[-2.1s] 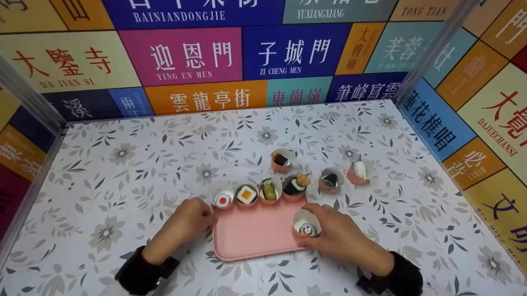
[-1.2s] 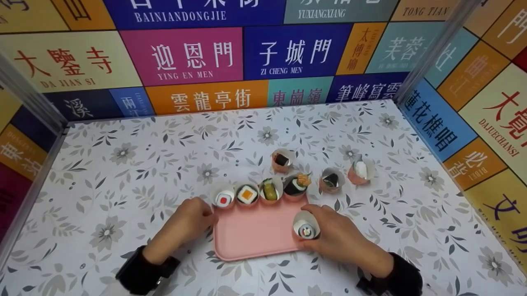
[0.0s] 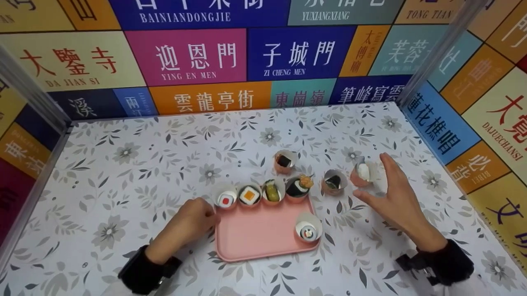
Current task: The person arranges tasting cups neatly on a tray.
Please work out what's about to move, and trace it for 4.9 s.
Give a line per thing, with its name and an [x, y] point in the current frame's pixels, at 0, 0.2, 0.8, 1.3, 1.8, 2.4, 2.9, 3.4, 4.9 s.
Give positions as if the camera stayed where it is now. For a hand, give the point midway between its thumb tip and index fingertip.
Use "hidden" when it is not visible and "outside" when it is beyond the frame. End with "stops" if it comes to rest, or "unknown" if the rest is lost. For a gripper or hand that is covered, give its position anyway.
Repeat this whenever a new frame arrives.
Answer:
paper cup with white sushi: [364, 173] [364, 173] [364, 172] [364, 172] [368, 172] [364, 167] [342, 174] [317, 186] [280, 223]
right hand: [373, 170] [375, 164] [367, 163] [365, 167] [368, 167] [362, 163] [340, 172] [316, 185] [282, 222]

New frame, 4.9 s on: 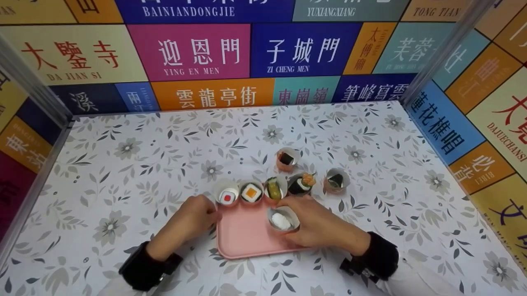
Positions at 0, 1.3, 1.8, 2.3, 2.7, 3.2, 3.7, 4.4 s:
right hand: [284, 220] [288, 226] [312, 197] [346, 176] [341, 173] [336, 177] [335, 177] [333, 171]

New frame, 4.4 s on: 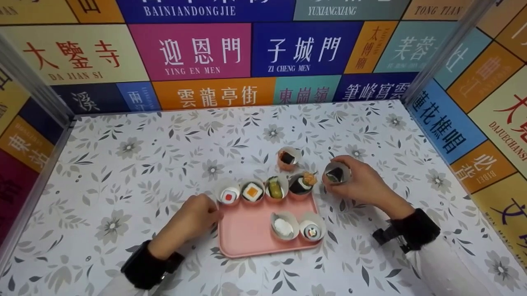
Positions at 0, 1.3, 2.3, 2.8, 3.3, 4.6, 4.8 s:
paper cup with seaweed cone sushi: [336, 174] [282, 196] [255, 227] [257, 232] stops
right hand: [334, 170] [279, 195] [255, 223] [258, 231] [262, 233] [299, 199] [312, 193]

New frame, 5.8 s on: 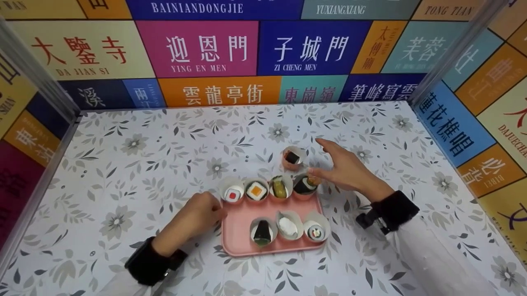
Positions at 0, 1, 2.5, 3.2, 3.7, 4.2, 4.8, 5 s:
paper cup with seaweed-wrapped orange sushi: [293, 159] [292, 158] [295, 156] [298, 148] [294, 156] [274, 175] [240, 204] [235, 215]
right hand: [317, 149] [295, 152] [298, 156] [300, 149] [293, 157] [274, 177] [245, 203] [240, 214]

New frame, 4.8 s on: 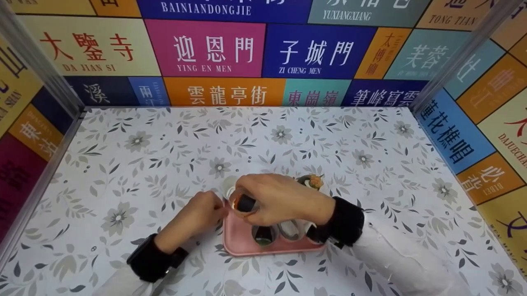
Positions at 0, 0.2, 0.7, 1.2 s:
paper cup with seaweed-wrapped orange sushi: [244, 203] [238, 214] [234, 230] [235, 239]
right hand: [248, 202] [243, 213] [236, 228] [240, 234]

